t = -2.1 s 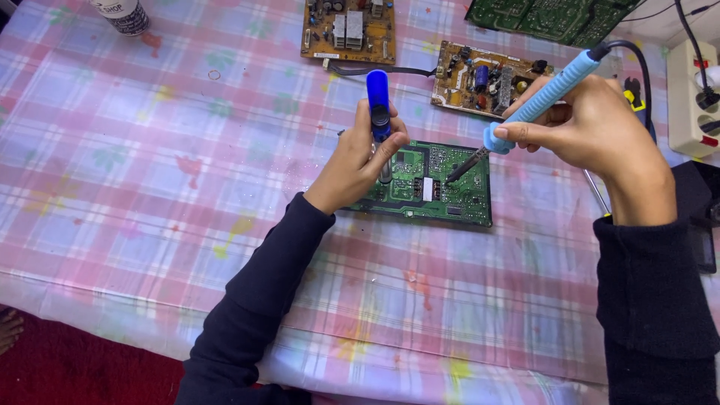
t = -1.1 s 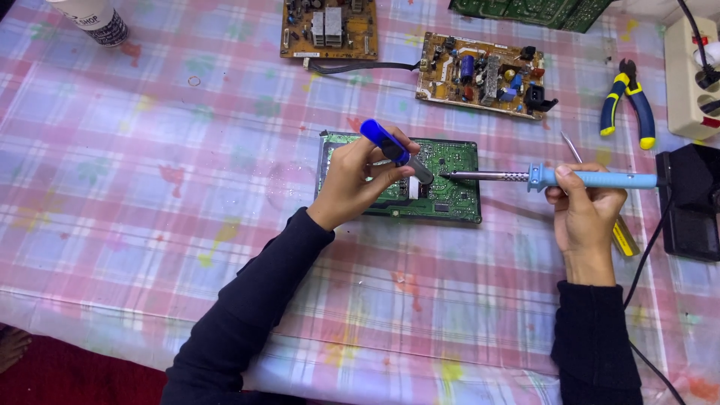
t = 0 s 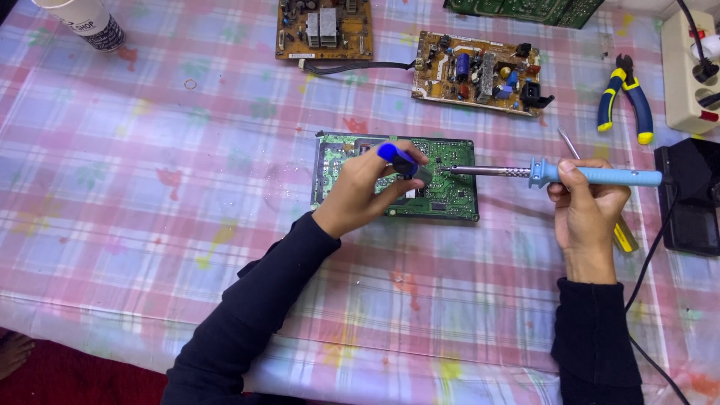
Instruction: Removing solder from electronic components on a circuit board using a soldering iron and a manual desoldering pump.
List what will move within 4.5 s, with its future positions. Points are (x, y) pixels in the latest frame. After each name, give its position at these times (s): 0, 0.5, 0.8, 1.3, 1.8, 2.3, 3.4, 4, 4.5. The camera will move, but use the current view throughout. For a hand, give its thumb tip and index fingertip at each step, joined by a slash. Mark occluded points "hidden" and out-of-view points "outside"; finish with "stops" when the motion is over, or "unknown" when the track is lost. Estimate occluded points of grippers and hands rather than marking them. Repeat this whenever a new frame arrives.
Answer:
light blue soldering iron: (559, 174) (559, 174) (569, 173) (579, 170) (628, 172) (550, 181) (491, 89) (491, 94) (484, 95)
blue and silver desoldering pump: (405, 166) (395, 154) (328, 116) (318, 116) (305, 113) (313, 110) (338, 115) (278, 116) (288, 128)
left hand: (421, 183)/(418, 160) (412, 164)/(409, 152) (305, 99)/(315, 93) (292, 93)/(303, 94) (295, 93)/(301, 94) (315, 97)/(311, 91) (355, 119)/(348, 103) (316, 111)/(297, 119) (292, 121)/(267, 125)
right hand: (562, 164)/(570, 171) (562, 163)/(569, 171) (570, 162)/(577, 173) (580, 160)/(590, 170) (631, 162)/(637, 171) (551, 171)/(561, 178) (465, 102)/(482, 103) (468, 115)/(472, 105) (463, 116)/(468, 106)

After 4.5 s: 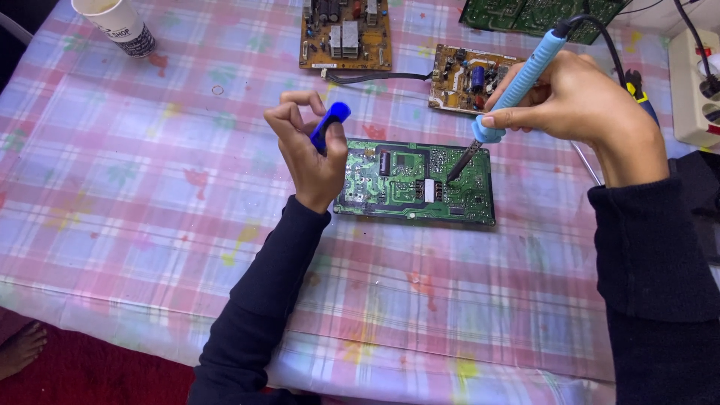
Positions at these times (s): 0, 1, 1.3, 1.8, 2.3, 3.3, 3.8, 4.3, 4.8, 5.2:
light blue soldering iron: (506, 104) (510, 105) (550, 127) (564, 176) (572, 177) (565, 181) (569, 162) (534, 125) (507, 110) (505, 109)
blue and silver desoldering pump: (324, 130) (389, 137) (409, 150) (418, 155) (420, 152) (388, 130) stops
left hand: (328, 124)/(305, 127) (410, 149)/(394, 113) (428, 168)/(415, 142) (435, 169)/(420, 145) (435, 162)/(427, 144) (406, 140)/(397, 125) stops
right hand: (486, 123)/(490, 113) (487, 116)/(506, 119) (531, 122)/(537, 126) (563, 165)/(570, 173) (577, 163)/(583, 175) (568, 169)/(577, 180) (548, 153)/(557, 156) (502, 136)/(516, 134) (483, 131)/(490, 122) (481, 127)/(490, 122)

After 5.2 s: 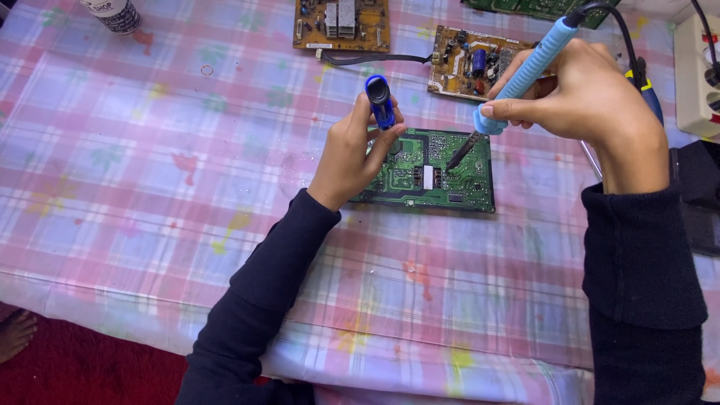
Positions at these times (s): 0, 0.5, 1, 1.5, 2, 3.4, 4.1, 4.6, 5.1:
light blue soldering iron: (512, 92) (512, 87) (511, 92) (514, 98) (547, 120) (533, 156) (549, 94) (532, 96) (565, 132)
blue and silver desoldering pump: (385, 115) (382, 115) (393, 146) (371, 122) (387, 132) (386, 125) (389, 125) (383, 119) (384, 117)
green circuit board with white strip: (415, 169) (415, 169) (415, 169) (415, 169) (412, 167) (417, 152) (418, 158) stops
left hand: (403, 129)/(390, 109) (401, 129)/(392, 109) (410, 160)/(404, 133) (391, 134)/(384, 102) (407, 149)/(398, 118) (404, 140)/(394, 107) (406, 137)/(396, 104) (401, 131)/(390, 98) (403, 131)/(390, 98)
right hand: (486, 111)/(495, 106) (483, 104)/(495, 100) (483, 107)/(495, 107) (486, 115)/(498, 113) (511, 124)/(522, 123) (507, 137)/(522, 150) (522, 94)/(531, 96) (502, 104)/(515, 106) (559, 122)/(567, 124)

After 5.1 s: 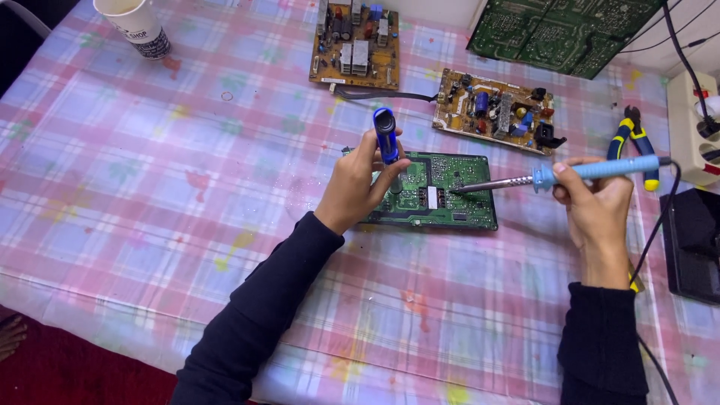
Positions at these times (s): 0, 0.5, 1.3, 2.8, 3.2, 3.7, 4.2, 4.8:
light blue soldering iron: (561, 174) (561, 184) (518, 151) (587, 204) (571, 205) (562, 200) (535, 142) (565, 183)
blue and silver desoldering pump: (390, 151) (391, 151) (384, 148) (428, 201) (412, 189) (404, 166) (401, 165) (333, 130)
left hand: (407, 164)/(397, 134) (407, 163)/(398, 130) (400, 158)/(388, 128) (443, 218)/(436, 187) (433, 205)/(421, 176) (420, 180)/(407, 155) (418, 178)/(407, 154) (353, 128)/(352, 118)
right hand: (555, 164)/(563, 166) (563, 169)/(570, 183) (488, 155)/(502, 156) (592, 189)/(598, 207) (575, 189)/(581, 208) (567, 184)/(573, 200) (506, 147)/(520, 150) (556, 174)/(568, 178)

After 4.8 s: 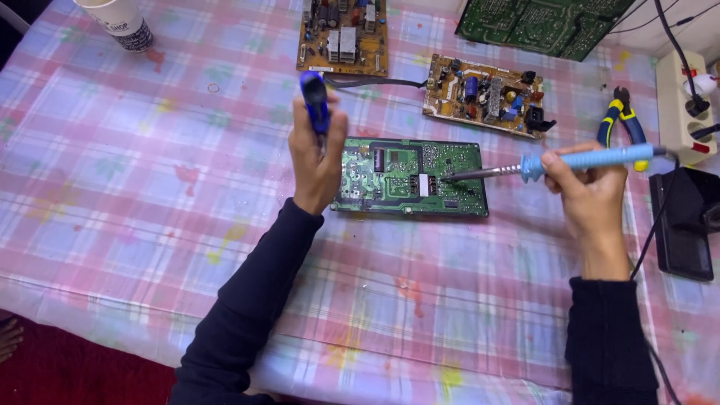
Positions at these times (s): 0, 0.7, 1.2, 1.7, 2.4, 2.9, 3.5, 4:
light blue soldering iron: (554, 164) (602, 185) (601, 188) (595, 188) (564, 190) (553, 190) (555, 189) (556, 162)
blue and silver desoldering pump: (319, 116) (345, 135) (423, 135) (426, 141) (380, 133) (377, 130) stops
left hand: (340, 114)/(339, 104) (339, 138)/(321, 142) (441, 145)/(436, 127) (443, 149)/(439, 130) (396, 142)/(392, 124) (395, 139)/(390, 123) (395, 138)/(389, 120) (392, 135)/(386, 116)
right hand: (545, 156)/(556, 159) (604, 170)/(610, 182) (601, 172)/(609, 188) (598, 172)/(606, 189) (567, 175)/(574, 191) (557, 176)/(563, 190) (557, 176)/(564, 189) (542, 147)/(551, 155)

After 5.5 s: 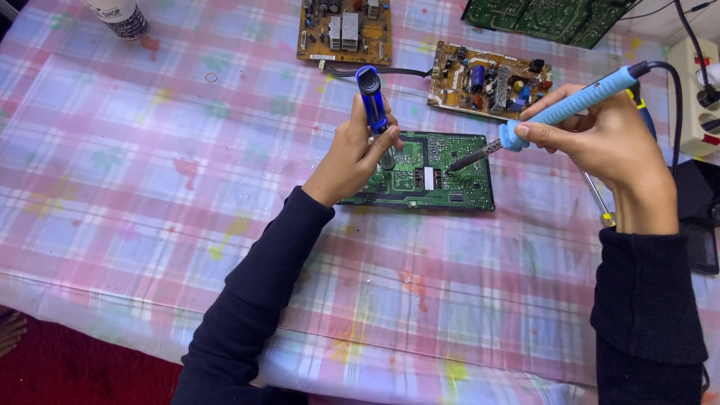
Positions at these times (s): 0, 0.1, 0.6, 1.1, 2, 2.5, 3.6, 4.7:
light blue soldering iron: (546, 120) (545, 119) (543, 118) (538, 116) (527, 114) (562, 134) (560, 175) (561, 176)
blue and silver desoldering pump: (378, 119) (378, 120) (378, 120) (377, 118) (375, 120) (350, 101) (355, 141) (381, 133)
left hand: (396, 129)/(389, 111) (397, 129)/(390, 113) (397, 129)/(390, 114) (396, 129)/(389, 112) (395, 128)/(388, 113) (366, 102)/(359, 85) (377, 141)/(354, 128) (400, 131)/(391, 122)
right hand: (516, 128)/(524, 121) (516, 126)/(523, 122) (515, 127)/(524, 121) (510, 127)/(517, 119) (496, 132)/(507, 123) (545, 128)/(549, 129) (560, 165)/(568, 173) (563, 167)/(571, 173)

